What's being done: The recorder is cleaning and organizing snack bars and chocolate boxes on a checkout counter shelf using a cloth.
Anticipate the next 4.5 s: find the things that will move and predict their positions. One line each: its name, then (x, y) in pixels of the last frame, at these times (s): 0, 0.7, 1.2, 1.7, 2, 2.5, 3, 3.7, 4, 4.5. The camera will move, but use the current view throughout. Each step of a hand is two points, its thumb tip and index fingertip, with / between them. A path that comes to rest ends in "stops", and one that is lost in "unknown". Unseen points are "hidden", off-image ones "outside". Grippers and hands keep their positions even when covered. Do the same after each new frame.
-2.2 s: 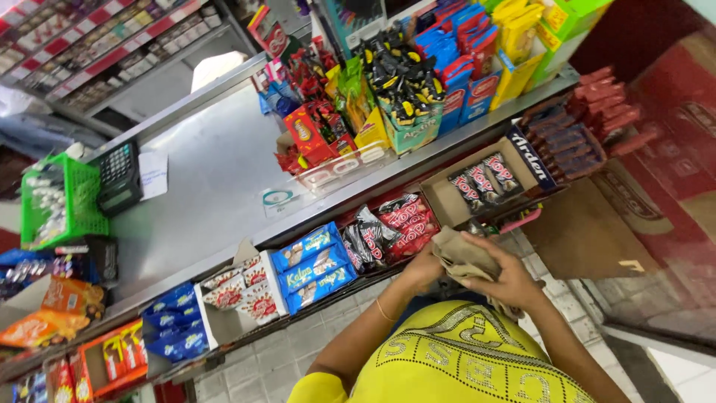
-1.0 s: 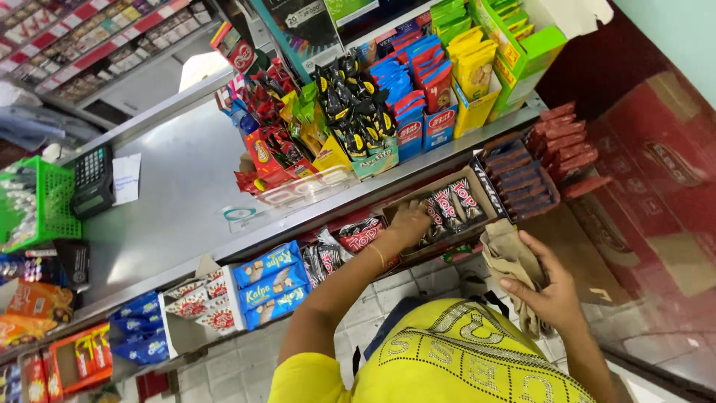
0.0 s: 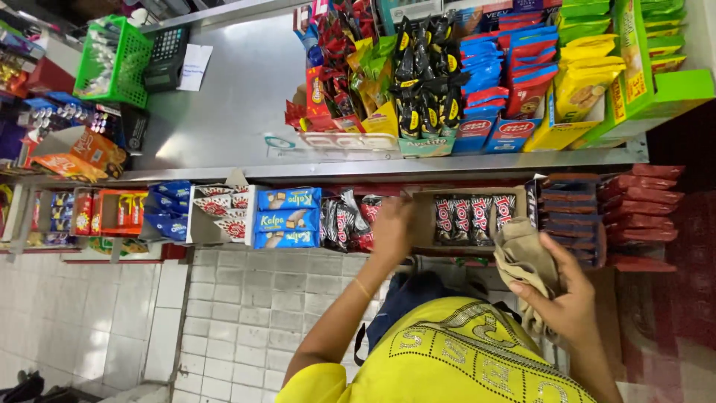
beige cloth: (526, 266) (448, 230) (428, 219) (457, 242) (493, 251) (492, 265) (496, 261) (471, 254) (451, 248) (455, 250)
black Top snack bar: (370, 209) (377, 198) (388, 216) (413, 231) (418, 206) (432, 214) (434, 213) (418, 217) stops
black Top snack bar: (342, 223) (342, 223) (342, 223) (342, 223) (342, 223) (342, 223) (342, 223) (342, 223) (329, 212) (353, 217)
left hand: (412, 219)/(415, 202) (375, 205)/(368, 207) (390, 213)/(382, 217) (414, 225)/(413, 221) (419, 201)/(421, 199) (434, 207)/(436, 207) (435, 211)/(441, 207) (344, 224)/(335, 211) (356, 233)/(353, 218) (356, 200)/(360, 201)
right hand: (515, 289)/(542, 236) (432, 245)/(459, 200) (418, 229)/(441, 185) (449, 254)/(455, 209) (474, 266)/(498, 217) (477, 285)/(498, 237) (480, 280)/(503, 234) (463, 281)/(479, 230) (446, 276)/(462, 222) (445, 274)/(459, 229)

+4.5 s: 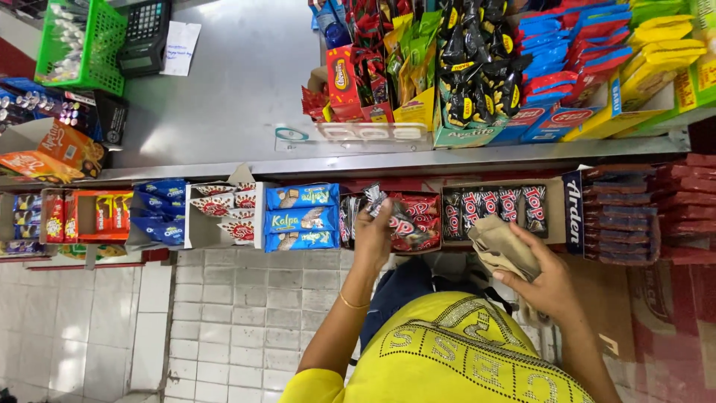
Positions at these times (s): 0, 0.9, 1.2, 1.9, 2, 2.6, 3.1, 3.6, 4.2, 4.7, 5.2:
beige cloth: (503, 252) (474, 218) (491, 243) (650, 275) (667, 282) (625, 288) (562, 299) (489, 322) (483, 337) (472, 316) (494, 300)
black Top snack bar: (396, 222) (443, 193) (452, 195) (502, 180) (515, 179) (528, 179) (543, 186) stops
black Top snack bar: (375, 199) (375, 199) (375, 199) (375, 199) (375, 199) (375, 199) (375, 199) (382, 186) (392, 180) (451, 317) (459, 325)
left hand: (391, 201)/(393, 201) (425, 184)/(450, 191) (421, 170)/(451, 176) (512, 189)/(492, 172) (522, 189)/(500, 173) (530, 196)/(517, 164) (486, 200)/(484, 200) (397, 197)/(377, 182) (405, 191)/(396, 179) (465, 288)/(476, 288) (450, 312)/(462, 298)
right hand: (493, 277)/(508, 229) (477, 247)/(475, 219) (490, 273)/(491, 249) (621, 299)/(643, 277) (637, 309)/(659, 286) (606, 318)/(623, 294) (546, 327)/(559, 305) (477, 347)/(485, 328) (469, 360)/(479, 341) (456, 337)/(466, 316) (474, 320)/(492, 298)

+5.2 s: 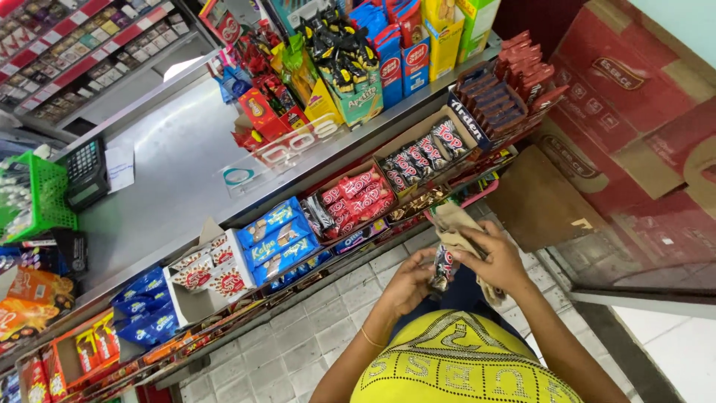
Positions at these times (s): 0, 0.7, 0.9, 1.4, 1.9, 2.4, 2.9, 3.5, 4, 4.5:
beige cloth: (461, 233) (501, 249) (521, 236) (508, 215) (561, 178) (567, 150) (510, 165) (453, 190) (399, 209) (365, 215)
black Top snack bar: (443, 266) (479, 262) (489, 260) (433, 198) (420, 159) (422, 167) hidden hidden hidden hidden
black Top snack bar: (320, 212) (320, 212) (320, 212) (320, 212) (320, 212) (320, 212) (320, 212) (314, 225) (315, 226) (355, 239)
left hand: (434, 264)/(438, 249) (481, 242)/(490, 241) (489, 244)/(493, 247) (431, 201)/(423, 191) (438, 158)/(419, 157) (435, 165)/(428, 162) (403, 181)/(400, 192) (329, 236)/(318, 239) (327, 240)/(320, 240) (348, 234)/(353, 224)
right hand: (455, 258)/(459, 234) (493, 270)/(502, 247) (506, 256)/(519, 237) (499, 230)/(510, 208) (550, 201)/(560, 173) (560, 178)/(565, 149) (520, 194)/(511, 165) (467, 211)/(454, 189) (417, 230)/(401, 211) (380, 232)/(364, 216)

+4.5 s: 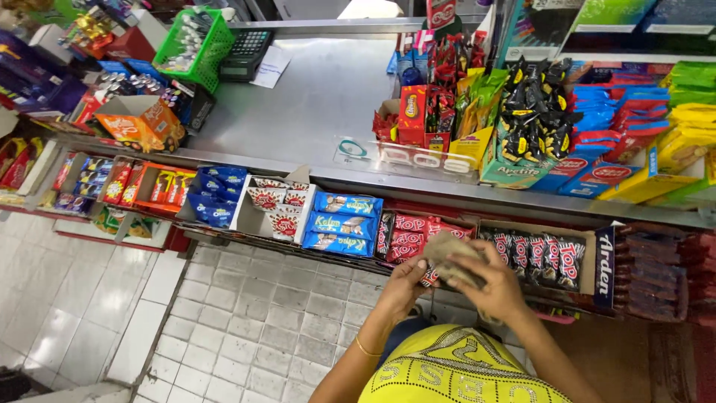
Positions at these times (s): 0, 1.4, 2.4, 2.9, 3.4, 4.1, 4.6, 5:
beige cloth: (453, 257) (609, 311) (616, 319) (572, 301) (526, 294) (499, 286) (503, 290) (512, 287)
black Top snack bar: (430, 272) (539, 252) (551, 259) hidden hidden hidden hidden hidden
black Top snack bar: (385, 234) (385, 234) (385, 234) (385, 234) (384, 230) (387, 230) (407, 244) (448, 255)
left hand: (425, 260)/(434, 254) (530, 254)/(510, 243) (525, 265)/(526, 248) (391, 240)/(380, 234) (382, 242)/(378, 232) (398, 251)/(389, 233) (415, 250)/(410, 236) (441, 250)/(442, 241)
right hand: (454, 281)/(452, 258) (590, 322)/(610, 301) (601, 341)/(617, 309) (562, 325)/(574, 295) (519, 320)/(527, 291) (494, 313)/(499, 286) (499, 316)/(503, 289) (501, 293)/(509, 267)

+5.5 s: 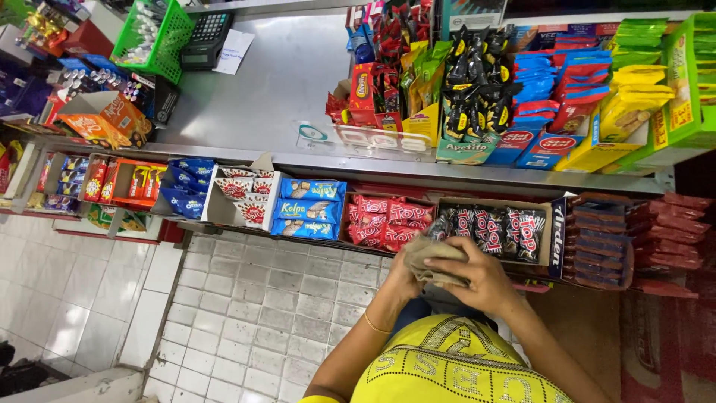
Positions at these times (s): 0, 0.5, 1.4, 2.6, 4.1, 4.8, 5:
beige cloth: (433, 260) (488, 236) (551, 274) (592, 300) (600, 295) (597, 293) (603, 295)
black Top snack bar: (439, 231) (436, 250) (463, 226) (482, 219) (490, 228) hidden hidden
left hand: (415, 231)/(432, 233) (429, 239)/(436, 236) (467, 222)/(459, 212) (489, 232)/(496, 216) (491, 235)/(497, 218) (505, 222)/(501, 204) (504, 225)/(512, 205)
right hand: (441, 283)/(431, 263) (477, 254)/(483, 229) (530, 290)/(547, 267) (573, 323)/(592, 296) (581, 323)/(600, 297) (580, 320)/(599, 293) (585, 321)/(605, 296)

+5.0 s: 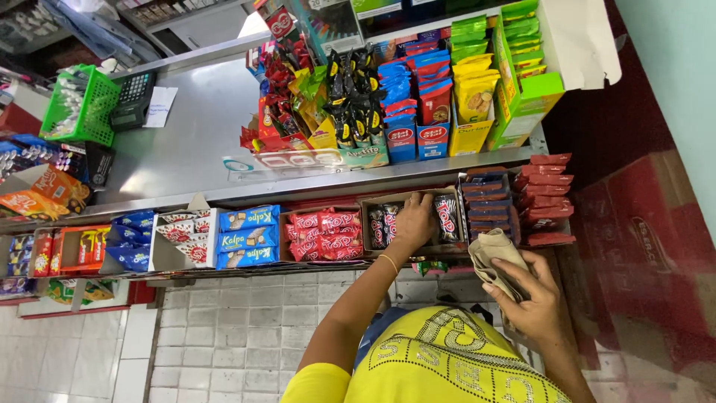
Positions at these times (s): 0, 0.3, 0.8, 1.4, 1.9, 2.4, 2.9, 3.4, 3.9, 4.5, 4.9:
beige cloth: (497, 261) (500, 259) (499, 264) (510, 270) (501, 273) (505, 277) (511, 282) (525, 281) (528, 295) (536, 284) (519, 275)
brown and blue Arden cookie pack: (489, 225) (489, 225) (489, 225) (489, 225) (489, 225) (489, 225) (489, 225) (489, 225) (489, 225) (488, 239) (477, 251)
left hand: (427, 216)/(429, 196) (427, 217)/(431, 193) (432, 214)/(435, 196) (425, 216)/(424, 203) (400, 228)/(391, 212) (420, 238)/(408, 218) (417, 252)/(413, 239) (434, 246)/(432, 243) (480, 246)/(476, 228) (480, 249)/(472, 245) (479, 261)/(463, 247)
right hand: (488, 289)/(497, 261) (491, 290)/(499, 262) (488, 292)/(497, 264) (500, 300)/(509, 272) (493, 301)/(500, 272) (496, 300)/(505, 272) (499, 301)/(511, 275) (505, 297)/(526, 276) (503, 305)/(531, 290) (515, 296)/(539, 277) (502, 282)/(520, 266)

